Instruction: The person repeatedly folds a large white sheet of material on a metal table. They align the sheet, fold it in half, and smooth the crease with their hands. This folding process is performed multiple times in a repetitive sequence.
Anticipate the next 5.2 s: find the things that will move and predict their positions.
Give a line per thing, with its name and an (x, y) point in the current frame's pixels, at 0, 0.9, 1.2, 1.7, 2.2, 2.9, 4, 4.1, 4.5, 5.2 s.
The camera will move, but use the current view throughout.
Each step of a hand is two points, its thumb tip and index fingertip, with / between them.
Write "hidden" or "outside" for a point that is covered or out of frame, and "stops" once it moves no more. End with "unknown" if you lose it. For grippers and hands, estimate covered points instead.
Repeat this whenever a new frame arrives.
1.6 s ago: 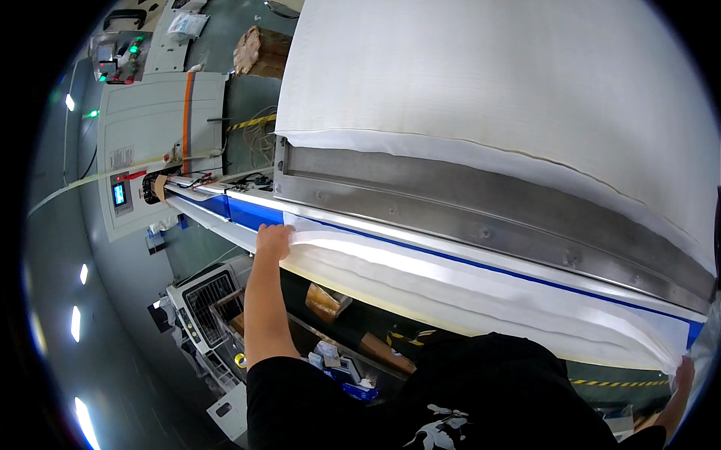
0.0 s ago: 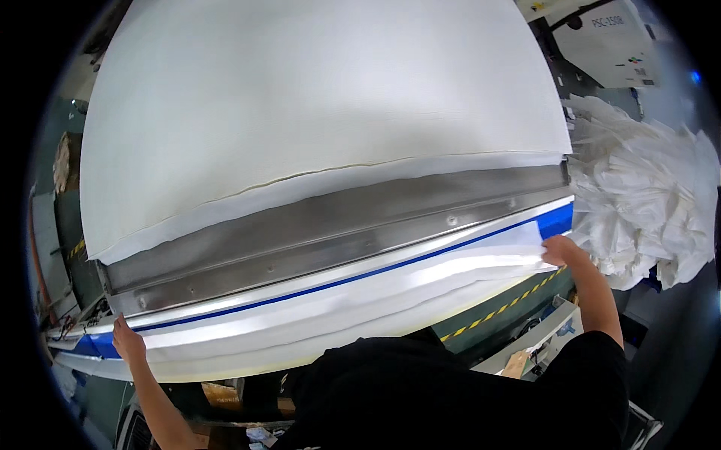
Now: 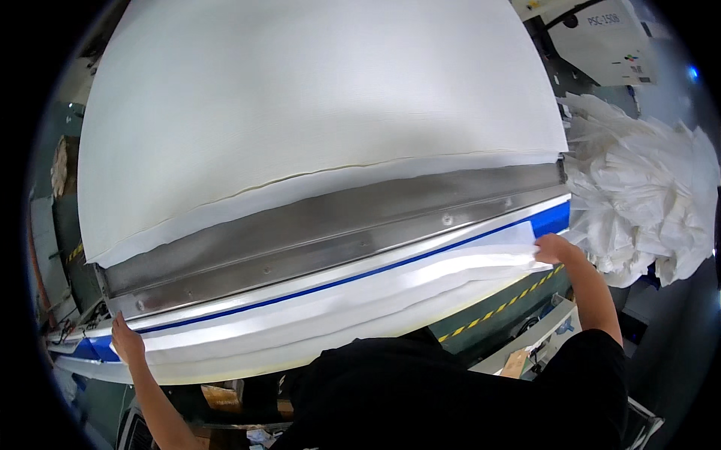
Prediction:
white pleated sheet: (347, 299) (202, 332) (202, 332) (202, 332) (202, 332) (202, 332) hidden hidden hidden hidden
white pleated sheet: hidden hidden hidden (159, 220) (158, 222) (164, 221) (342, 194) (355, 191) (349, 199) (340, 263)
left hand: (126, 327)/(119, 310) (143, 267)/(135, 258) (146, 266)/(137, 257) (148, 267)/(136, 257) (111, 253)/(96, 241) (115, 253)/(103, 245) (107, 263)/(110, 255) (105, 261)/(108, 255) (98, 274)/(101, 275) (102, 333)/(107, 324)
right hand: (539, 258)/(539, 251) (348, 233)/(352, 230) (138, 232)/(143, 225) (110, 219)/(114, 213) (110, 214)/(115, 209) (111, 214)/(115, 208) (518, 141)/(520, 155) (541, 151)/(542, 159) (554, 165)/(550, 158) (594, 205)/(589, 197)

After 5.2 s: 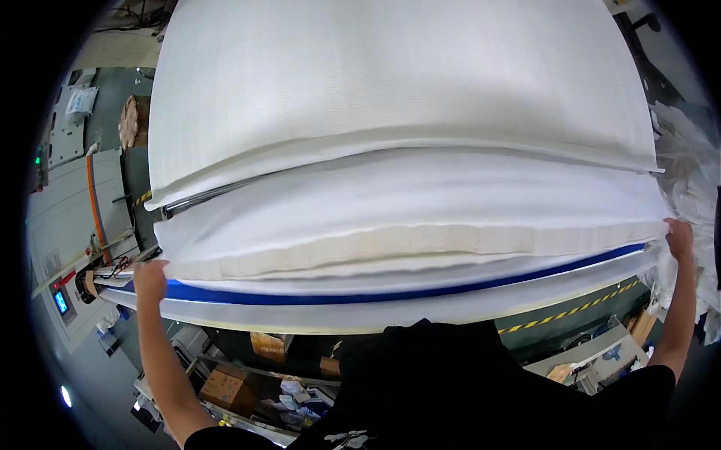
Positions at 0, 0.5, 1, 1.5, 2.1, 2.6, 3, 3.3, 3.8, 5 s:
white pleated sheet: (417, 238) (422, 279) (398, 277) (407, 267) (270, 288) (270, 288) (270, 288) (270, 288) (270, 288) hidden
white pleated sheet: hidden hidden hidden hidden hidden hidden (305, 149) (303, 153) (304, 157) (402, 169)
left hand: (158, 274)/(164, 266) (202, 298)/(202, 298) (189, 285)/(187, 282) (201, 265)/(194, 251) (214, 218)/(207, 208) (218, 216)/(209, 205) (218, 216)/(207, 205) (188, 208)/(169, 200) (184, 202)/(169, 193) (176, 208)/(180, 200)
right hand: (671, 231)/(667, 221) (644, 262)/(645, 265) (643, 266)/(645, 266) (615, 268)/(615, 260) (430, 198)/(435, 196) (180, 176)/(185, 170) (179, 172)/(184, 167) (181, 169)/(185, 164) (181, 167)/(185, 163) (594, 142)/(594, 157)

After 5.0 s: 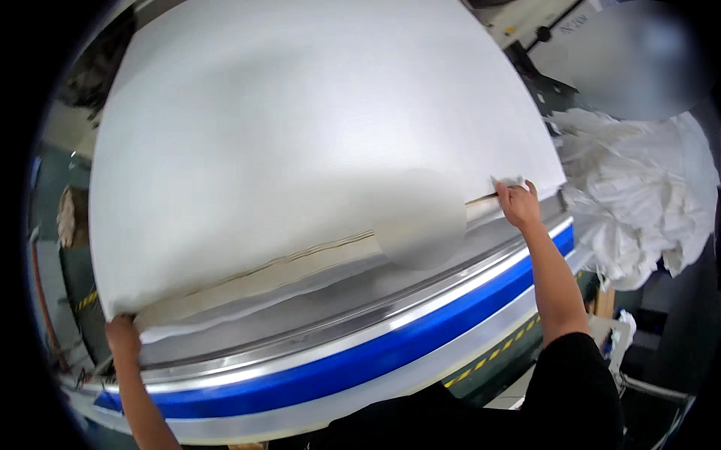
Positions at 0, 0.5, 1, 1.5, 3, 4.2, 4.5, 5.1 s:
white pleated sheet: (332, 261) (362, 273) (349, 267) (378, 347) (327, 363) stops
left hand: (129, 326)/(131, 317) (120, 332)/(122, 332) (105, 350)/(108, 339) (160, 416)/(161, 412) (161, 357)/(152, 350) (173, 332)/(160, 323) (148, 325)/(127, 314) (142, 327)/(126, 316)
right hand: (500, 187)/(503, 198) (552, 192)/(548, 189) (586, 189)/(579, 181) (587, 242)/(582, 240) (521, 263)/(526, 262) (127, 290)/(132, 284) stops

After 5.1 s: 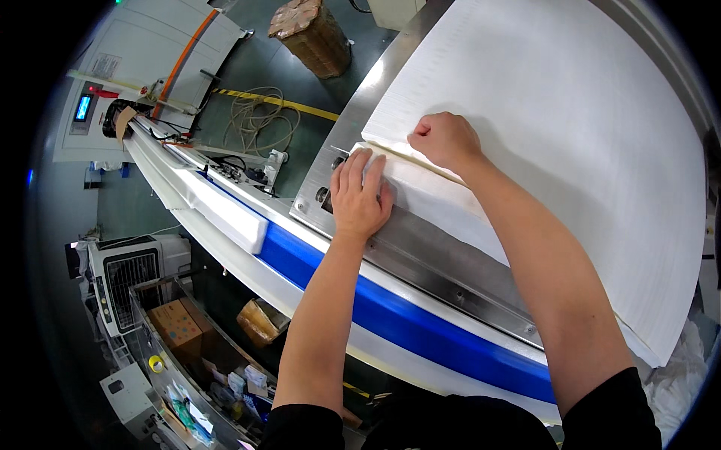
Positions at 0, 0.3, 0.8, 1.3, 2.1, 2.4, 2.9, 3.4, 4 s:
white pleated sheet: (487, 225) (485, 226) (525, 246) (621, 317) (640, 323) (639, 355) (551, 386) (527, 376) (505, 360)
left hand: (383, 183)/(382, 157) (385, 177)/(384, 152) (356, 194)/(361, 177) (346, 167)/(355, 160) (336, 163)/(341, 160) (298, 186)/(308, 179) (282, 274)/(281, 270) (282, 240)/(278, 236) (320, 244)/(316, 232)
right hand: (415, 137)/(421, 139) (412, 140)/(419, 142) (516, 247)/(519, 242) (647, 341)/(640, 348) (654, 378)/(656, 369) (657, 398)/(660, 390) (618, 420)/(617, 421) (612, 431)/(614, 430) (618, 428)/(619, 427)

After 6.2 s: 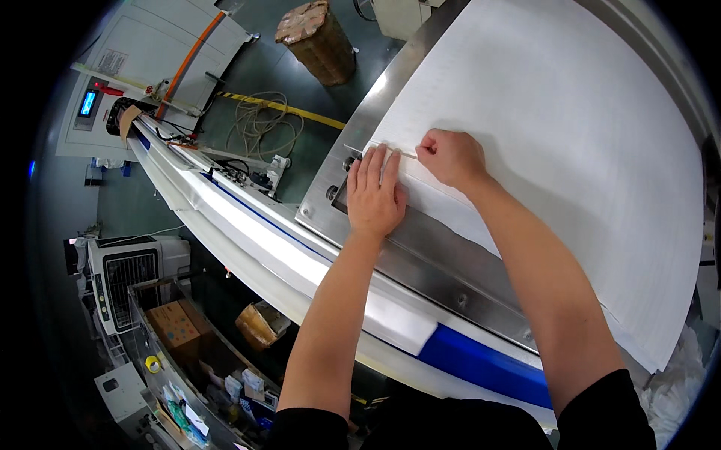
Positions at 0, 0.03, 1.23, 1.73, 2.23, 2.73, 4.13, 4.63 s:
white pleated sheet: (487, 227) (487, 227) (481, 236) (537, 279) (571, 315) (578, 317) (501, 376) (505, 370)
left hand: (393, 185)/(394, 156) (391, 185)/(393, 158) (380, 193)/(385, 173) (353, 183)/(362, 167) (338, 162)/(338, 163) (337, 166)/(342, 162) (284, 240)/(284, 228) (326, 248)/(324, 243)
right hand: (423, 149)/(429, 150) (423, 149)/(428, 150) (435, 179)/(438, 175) (626, 326)/(619, 332) (651, 362)/(647, 365) (653, 381)/(654, 372) (604, 429)/(606, 428) (596, 413)/(600, 404)

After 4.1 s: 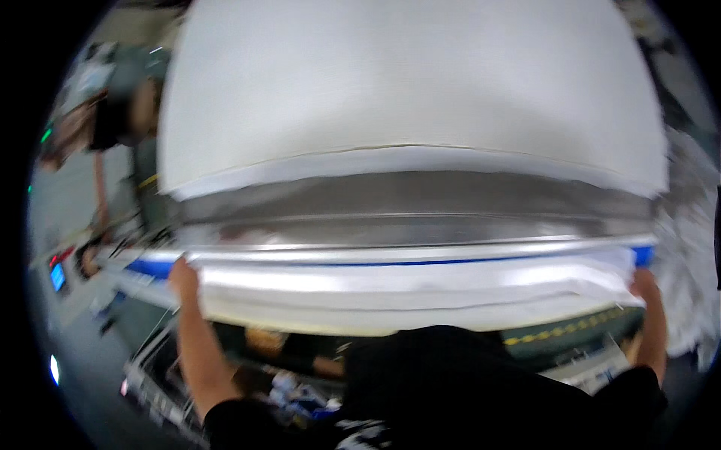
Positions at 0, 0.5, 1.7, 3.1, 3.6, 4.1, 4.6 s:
white pleated sheet: (411, 281) (424, 272) (277, 280) (277, 280) (277, 280) (277, 280) hidden
white pleated sheet: hidden hidden hidden (261, 161) (258, 166) (258, 167) (297, 164)
left hand: (189, 259)/(187, 251) (207, 248)/(207, 245) (252, 223)/(247, 214) (227, 195)/(213, 184) (202, 184)/(188, 171) (200, 182)/(187, 172) (194, 205)/(188, 189)
right hand: (636, 292)/(638, 289) (602, 280)/(605, 265) (518, 284)/(525, 276) (199, 147)/(204, 144) (198, 146)/(204, 143) (197, 148)/(204, 145) (324, 160)/(336, 154)

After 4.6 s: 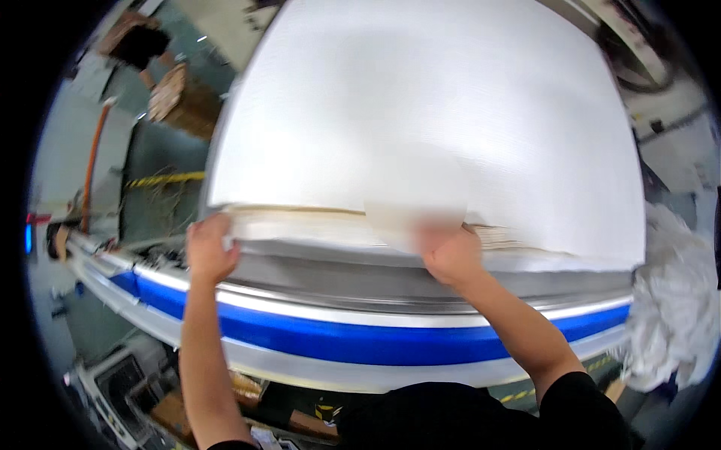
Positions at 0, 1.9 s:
white pleated sheet: (389, 231) (499, 333)
left hand: (232, 240)/(229, 219) (190, 309)/(197, 300)
right hand: (423, 234)/(428, 230) (639, 319)/(636, 312)

